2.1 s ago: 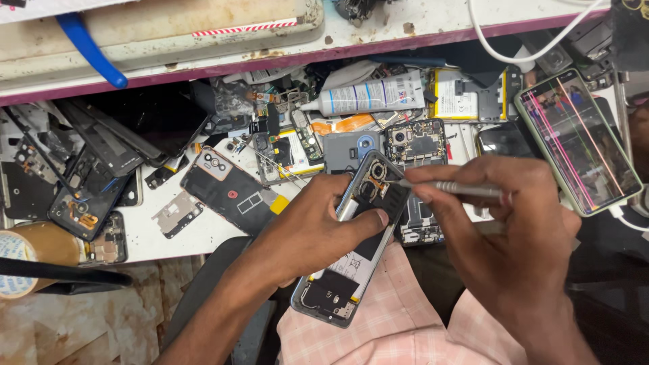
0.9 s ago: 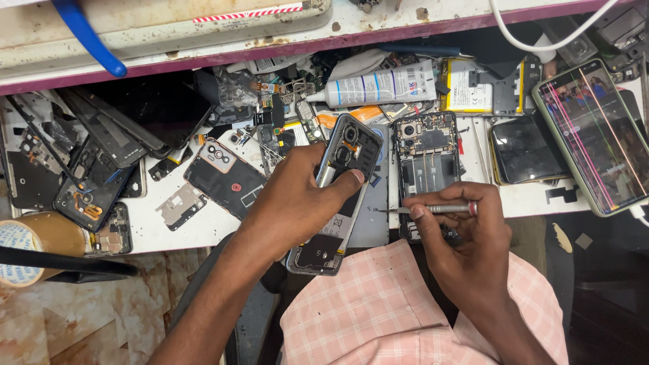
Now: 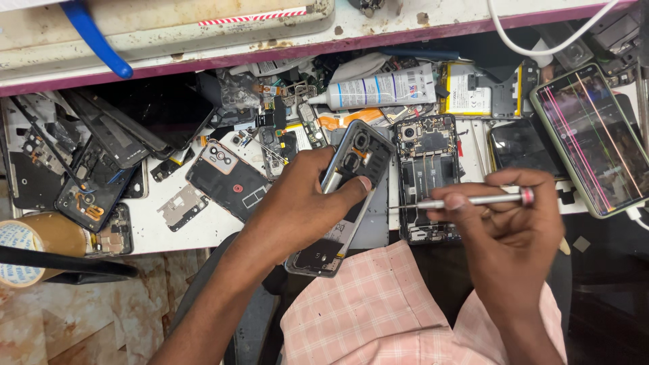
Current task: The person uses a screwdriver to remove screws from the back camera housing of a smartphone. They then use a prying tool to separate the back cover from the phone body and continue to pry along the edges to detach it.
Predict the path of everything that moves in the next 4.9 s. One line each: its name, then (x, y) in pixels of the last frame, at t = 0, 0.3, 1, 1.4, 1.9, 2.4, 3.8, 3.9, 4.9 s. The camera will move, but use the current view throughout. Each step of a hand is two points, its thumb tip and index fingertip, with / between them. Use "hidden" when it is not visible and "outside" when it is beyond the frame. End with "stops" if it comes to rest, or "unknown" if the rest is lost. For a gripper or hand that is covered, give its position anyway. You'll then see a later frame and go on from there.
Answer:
gray smartphone with exposed internals: (339, 199) (361, 213) (369, 223) (370, 223) (369, 224) (363, 224) (354, 214) (346, 204) (339, 197)
silver screwdriver with red cap: (462, 201) (487, 193) (463, 189) (463, 190) (480, 210) (443, 222) (446, 185) (480, 181) (429, 208)
left hand: (366, 183)/(362, 183) (387, 207)/(382, 206) (403, 216)/(401, 214) (403, 216)/(399, 212) (402, 215)/(401, 204) (392, 206)/(395, 200) (384, 195)/(386, 189) (369, 185)/(370, 180) (361, 181)/(361, 180)
right hand: (460, 190)/(487, 177) (499, 180)/(519, 169) (470, 178)/(489, 160) (468, 179)/(490, 163) (467, 194)/(523, 192) (420, 229)/(452, 201) (422, 183)/(474, 167) (462, 169)/(508, 170) (422, 210)/(446, 194)

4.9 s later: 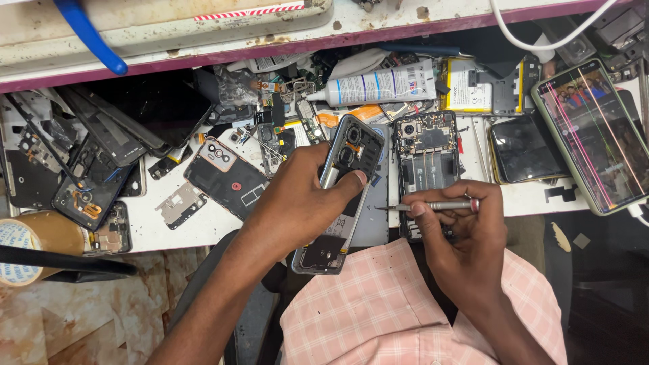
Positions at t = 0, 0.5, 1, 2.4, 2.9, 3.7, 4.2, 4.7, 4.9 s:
gray smartphone with exposed internals: (339, 195) (341, 198) (371, 232) (372, 234) (369, 232) (371, 241) (370, 235) (366, 222) (367, 226)
silver screwdriver with red cap: (429, 206) (461, 197) (454, 186) (460, 186) (455, 218) (460, 205) (462, 194) (482, 209) (470, 214)
left hand: (361, 179)/(360, 177) (365, 182)/(361, 182) (407, 223)/(401, 216) (405, 222)/(396, 212) (395, 214)/(393, 211) (399, 225)/(388, 233) (399, 218)/(389, 219) (393, 209)/(384, 198) (402, 212)/(403, 200)
right hand: (422, 207)/(446, 191) (459, 190)/(490, 175) (470, 177)/(485, 155) (470, 178)/(501, 159) (419, 237)/(492, 202) (415, 191)/(493, 162) (428, 189)/(497, 171) (473, 198)/(529, 201) (459, 208)/(511, 207)

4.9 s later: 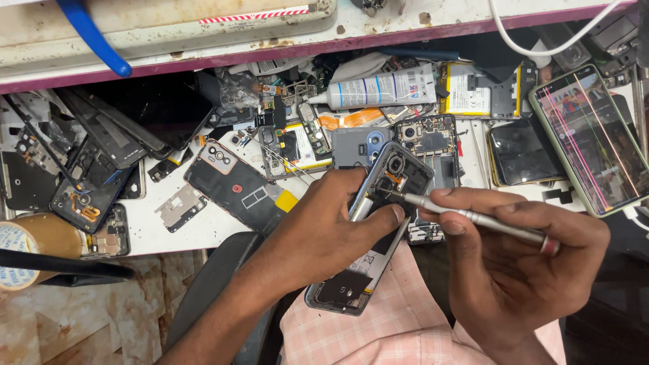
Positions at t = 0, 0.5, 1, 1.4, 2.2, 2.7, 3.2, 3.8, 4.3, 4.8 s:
gray smartphone with exposed internals: (368, 228) (371, 234) (355, 213) (343, 201) (345, 201) (369, 231) (374, 241) (372, 238) (371, 238) (372, 244)
silver screwdriver with red cap: (471, 216) (447, 231) (511, 199) (444, 221) (461, 205) (470, 185) (463, 181) (487, 192) stops
left hand: (403, 214)/(403, 202) (399, 215)/(392, 220) (385, 193)/(371, 192) (366, 183)/(357, 177) (368, 184)/(357, 185) (401, 221)/(401, 211) (410, 229)/(404, 225) (404, 227)/(390, 229) (401, 221)/(392, 216) (402, 229)/(391, 230)
right hand: (460, 210)/(511, 209) (422, 221)/(497, 225) (503, 178)/(544, 186) (441, 213)/(462, 210) (466, 191)/(487, 183) (494, 173)/(501, 163) (489, 170)/(495, 162) (500, 186)/(530, 183) (445, 203)/(519, 179) (445, 179)/(519, 170)

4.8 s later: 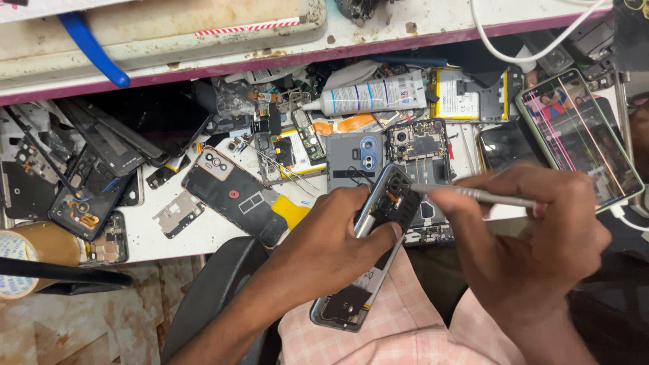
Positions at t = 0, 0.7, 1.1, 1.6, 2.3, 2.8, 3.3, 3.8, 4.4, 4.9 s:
gray smartphone with exposed internals: (367, 246) (363, 245) (332, 198) (333, 200) (336, 201) (338, 202) (340, 207) (357, 236) (357, 239) (358, 241)
silver screwdriver with red cap: (472, 195) (461, 197) (462, 188) (419, 205) (423, 200) (433, 195) (458, 191) (472, 174) stops
left hand: (396, 231)/(385, 233) (391, 231)/(381, 227) (360, 176)/(360, 174) (358, 182)/(353, 181) (361, 185)/(356, 184) (359, 186)/(355, 181) (365, 193)/(358, 193) (388, 226)/(379, 217) (387, 233)/(376, 229) (388, 233)/(377, 226)
right hand: (436, 182)/(505, 172) (435, 192)/(488, 187) (454, 173)/(487, 166) (412, 204)/(435, 187) (421, 194)/(443, 176) (431, 186)/(453, 169) (468, 183)/(483, 162) (485, 166)/(506, 148) (478, 166)/(497, 149) (479, 167)/(501, 148)

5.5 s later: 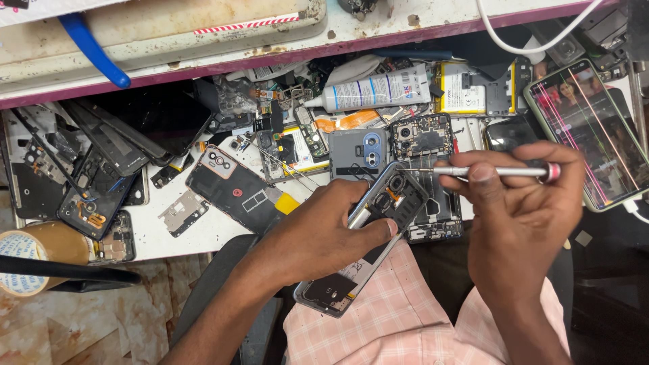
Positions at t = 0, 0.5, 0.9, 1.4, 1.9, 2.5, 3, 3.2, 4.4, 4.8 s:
gray smartphone with exposed internals: (362, 239) (358, 241) (359, 245) (359, 246) (338, 204) (340, 205) (345, 206) (357, 210) (374, 240) (374, 239)
silver screwdriver with red cap: (481, 171) (463, 196) (474, 178) (467, 185) (464, 182) (433, 199) (469, 191) (515, 191) (528, 187) (527, 186)
left hand: (392, 229)/(380, 225) (389, 226)/(380, 220) (390, 230)/(377, 224) (389, 233)/(380, 226) (362, 184)/(353, 181) (363, 187)/(349, 184) (372, 192)/(366, 190) (384, 201)/(386, 194) (405, 237)/(405, 226) (404, 237)/(407, 225)
right hand: (482, 162)/(518, 155) (431, 199)/(486, 180) (433, 165)/(498, 146) (440, 188)/(481, 169) (449, 166)/(483, 157) (427, 198)/(450, 182) (470, 181)/(502, 166) (514, 183)/(555, 175) (507, 177)/(558, 173) (503, 177)/(554, 171)

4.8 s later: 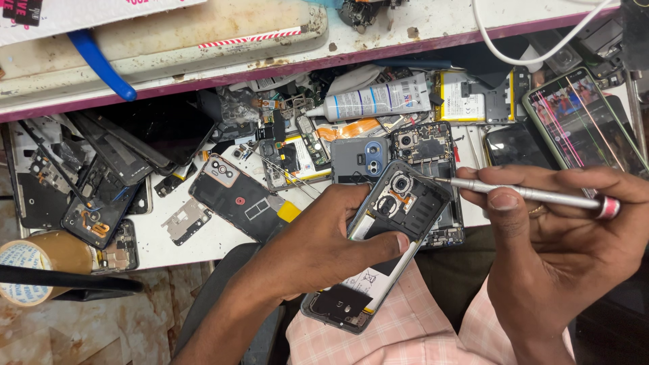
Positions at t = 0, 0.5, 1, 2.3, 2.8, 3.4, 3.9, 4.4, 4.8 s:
gray smartphone with exposed internals: (376, 246) (377, 246) (377, 246) (368, 243) (371, 251) (371, 255) (379, 259) (396, 269) (394, 247)
silver screwdriver with red cap: (527, 194) (526, 193) (528, 193) (494, 202) (509, 189) (496, 209) (542, 199) (545, 249) (509, 266)
left hand: (406, 244)/(409, 232) (405, 245)/(404, 231) (405, 244)/(404, 231) (398, 237)/(393, 223) (408, 242)/(401, 226) (407, 247)/(397, 231) (413, 258)/(413, 246) (428, 274)/(437, 252) (422, 217)/(432, 220)
right hand: (504, 184)/(554, 179) (503, 185)/(554, 180) (506, 186)/(565, 178) (461, 213)/(526, 184) (467, 198)/(549, 163) (462, 193)/(525, 180) (508, 178)/(568, 177) (551, 208)/(565, 185) (509, 224)/(507, 200)

